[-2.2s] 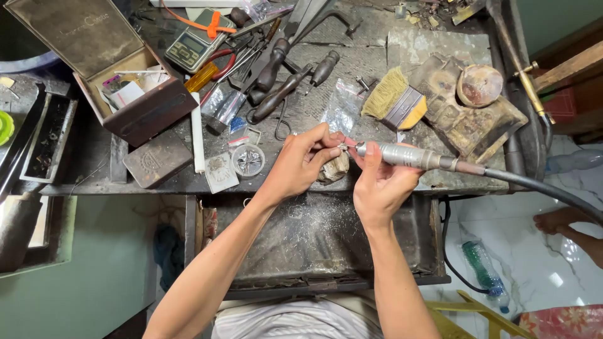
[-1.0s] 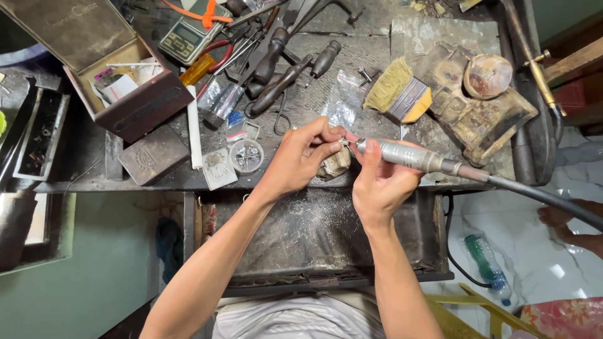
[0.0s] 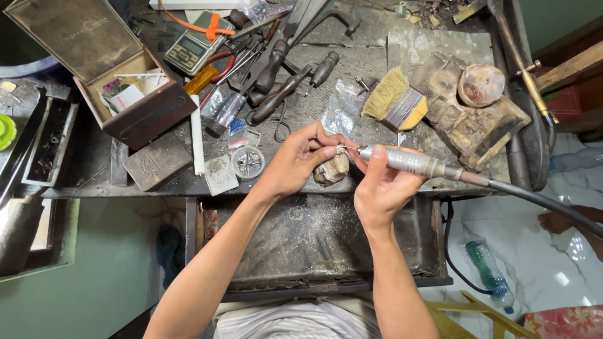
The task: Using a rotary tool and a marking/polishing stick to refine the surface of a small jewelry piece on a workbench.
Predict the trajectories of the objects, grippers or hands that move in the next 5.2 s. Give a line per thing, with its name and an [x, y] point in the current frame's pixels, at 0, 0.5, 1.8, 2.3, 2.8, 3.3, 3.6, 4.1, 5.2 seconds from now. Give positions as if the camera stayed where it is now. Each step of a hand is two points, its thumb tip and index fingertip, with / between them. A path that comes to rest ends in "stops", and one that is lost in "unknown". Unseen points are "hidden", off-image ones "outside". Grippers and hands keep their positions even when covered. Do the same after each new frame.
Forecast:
right hand: [381, 147]/[391, 149] [378, 148]/[389, 149] [379, 145]/[386, 149] [376, 146]/[386, 149] [374, 147]/[385, 150] [370, 146]/[385, 148] [369, 147]/[385, 150] [369, 149]/[388, 153] [387, 147]/[395, 150]

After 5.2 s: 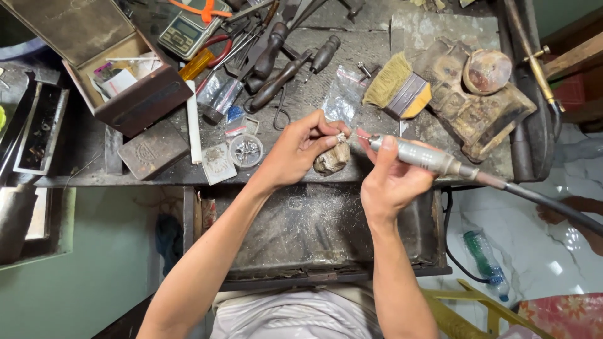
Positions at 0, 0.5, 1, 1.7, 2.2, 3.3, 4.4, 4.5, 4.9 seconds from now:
silver rotary tool handpiece: [420, 155] [419, 155] [409, 155] [380, 163] [409, 154] [412, 150] [407, 150] [406, 149] [400, 144]
white polishing stick: [194, 123] [194, 123] [197, 122] [305, 154] [196, 124] stops
small silver ring: [340, 138] [310, 134] [310, 134] [310, 134] [310, 134] [329, 130] [340, 136] stops
left hand: [335, 138]/[334, 139] [308, 141]/[315, 126] [203, 136]/[191, 135] [303, 175]/[298, 166] [264, 130]/[269, 110] [325, 133]/[338, 118] [338, 138]/[336, 136] stops
right hand: [389, 135]/[397, 138] [394, 137]/[415, 139] [380, 141]/[394, 139] [348, 157]/[360, 152] [389, 145]/[401, 136] [397, 143]/[401, 134] [384, 139]/[392, 132] [386, 140]/[393, 133] [366, 134]/[382, 132]

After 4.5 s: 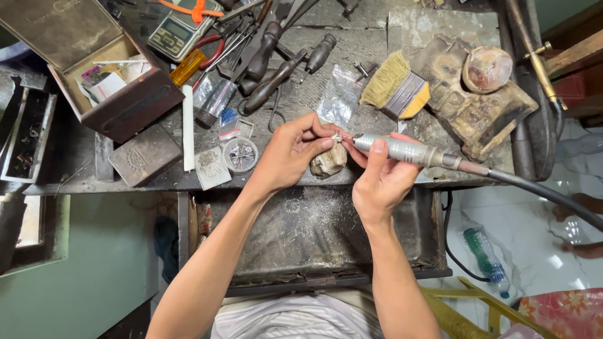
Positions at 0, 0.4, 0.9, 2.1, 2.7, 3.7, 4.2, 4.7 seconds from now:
right hand: [384, 142]/[391, 135] [363, 137]/[380, 134] [363, 137]/[378, 131] [371, 139]/[380, 134] stops

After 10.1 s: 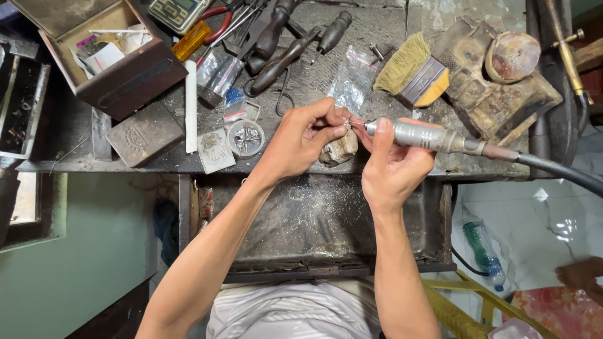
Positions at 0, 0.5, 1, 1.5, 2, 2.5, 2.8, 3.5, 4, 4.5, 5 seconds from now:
silver rotary tool handpiece: [420, 136] [420, 132] [420, 132] [420, 132] [419, 133] [430, 145] [419, 145] [414, 143] [415, 141] [417, 137] [435, 147]
small silver ring: [347, 124] [347, 124] [347, 124] [347, 124] [347, 124] [346, 124] [347, 124] [347, 124] [347, 123] [346, 124] [316, 125]
left hand: [342, 129]/[334, 129] [340, 128]/[335, 129] [341, 129]/[334, 130] [342, 129]/[335, 130] [344, 129]/[336, 129] [343, 126]/[340, 126] [345, 127]/[340, 126] [348, 127]/[337, 130] [347, 127]/[338, 127] [346, 129]/[340, 130] [316, 127]/[321, 117]
right hand: [395, 123]/[397, 121] [387, 119]/[389, 116] [387, 117]/[388, 114] [385, 116]/[386, 114] [384, 120]/[387, 115] [400, 124]/[407, 119] [388, 131]/[394, 124] [371, 125]/[385, 121] [371, 124]/[383, 120] [377, 123]/[385, 119] [401, 125]/[405, 121]

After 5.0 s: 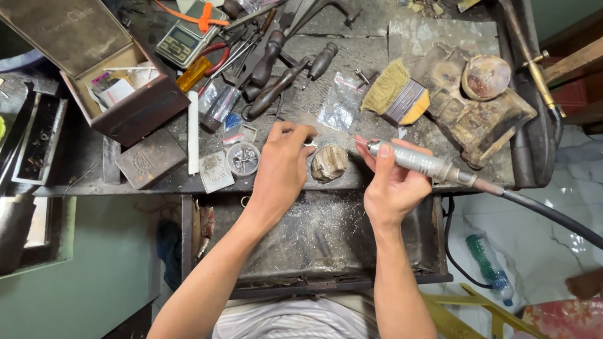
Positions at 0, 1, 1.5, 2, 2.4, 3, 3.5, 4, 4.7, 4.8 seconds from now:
silver rotary tool handpiece: [418, 162] [390, 167] [399, 165] [410, 158] [405, 158] [402, 155] [399, 154] stops
white polishing stick: [193, 133] [304, 149] [289, 140] [228, 133] stops
small silver ring: [309, 145] [307, 140] [306, 138] [306, 138] [336, 141] stops
left hand: [310, 147]/[313, 138] [307, 164]/[307, 148] [292, 153]/[291, 137] [301, 146]/[304, 128] [331, 147]/[340, 131] [334, 147]/[333, 143] [335, 147]/[327, 146] stops
right hand: [385, 143]/[389, 139] [361, 160]/[366, 153] [364, 157]/[366, 149] [382, 149]/[397, 142] [380, 150]/[382, 141] [374, 146]/[378, 138] [362, 143]/[372, 137] [356, 141]/[366, 137] [362, 139]/[370, 136] [365, 139]/[368, 136]

